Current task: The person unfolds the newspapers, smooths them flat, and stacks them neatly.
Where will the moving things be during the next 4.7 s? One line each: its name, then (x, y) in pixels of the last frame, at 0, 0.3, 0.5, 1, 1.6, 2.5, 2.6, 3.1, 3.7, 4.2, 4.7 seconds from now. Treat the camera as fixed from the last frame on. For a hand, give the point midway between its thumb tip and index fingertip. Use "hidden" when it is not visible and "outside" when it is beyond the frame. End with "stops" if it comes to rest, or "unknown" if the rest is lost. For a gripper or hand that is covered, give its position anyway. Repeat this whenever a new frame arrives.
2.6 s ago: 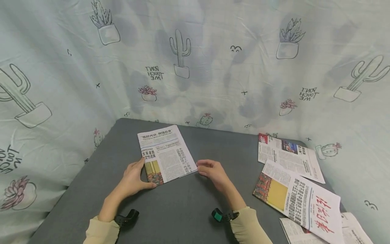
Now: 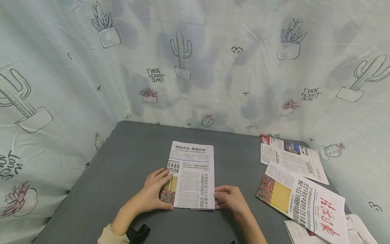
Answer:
left hand: (171, 191) (183, 194) (188, 200) (199, 203) (200, 202) (197, 198) (196, 199) (196, 199) (197, 198) (189, 186) (171, 176)
right hand: (211, 195) (209, 192) (205, 193) (206, 193) (204, 194) (202, 193) (203, 193) (204, 196) (207, 196) (210, 191) (214, 192)

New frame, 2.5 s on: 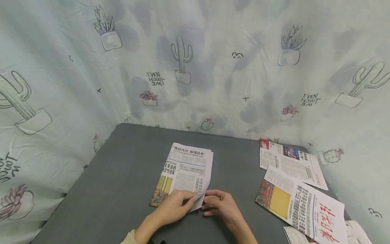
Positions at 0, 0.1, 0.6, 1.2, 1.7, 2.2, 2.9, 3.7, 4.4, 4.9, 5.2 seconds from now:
newspaper with black headlines and colour pictures: (184, 176) (184, 176) (184, 177) (185, 178) (187, 177) (190, 178) (188, 168) stops
left hand: (196, 202) (195, 203) (195, 203) (196, 202) (188, 190) (170, 179) (135, 169) (134, 176) (133, 175) stops
right hand: (202, 197) (202, 197) (204, 200) (206, 200) (209, 195) (213, 196) (234, 189) stops

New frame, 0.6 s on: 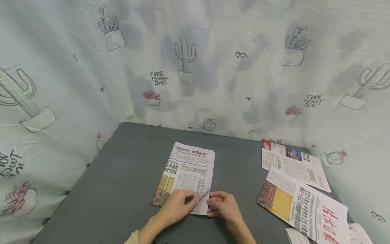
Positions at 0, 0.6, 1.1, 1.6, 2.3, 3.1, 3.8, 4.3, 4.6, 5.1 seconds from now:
newspaper with black headlines and colour pictures: (186, 177) (187, 178) (189, 177) (192, 178) (189, 168) (191, 168) (191, 168) (191, 168) (191, 168) (185, 170)
left hand: (197, 203) (197, 202) (189, 189) (172, 179) (137, 168) (135, 174) (135, 174) (134, 174) (132, 172) (167, 179)
right hand: (205, 200) (207, 200) (211, 195) (214, 196) (235, 190) (237, 190) (236, 191) (236, 190) (235, 191) (226, 196)

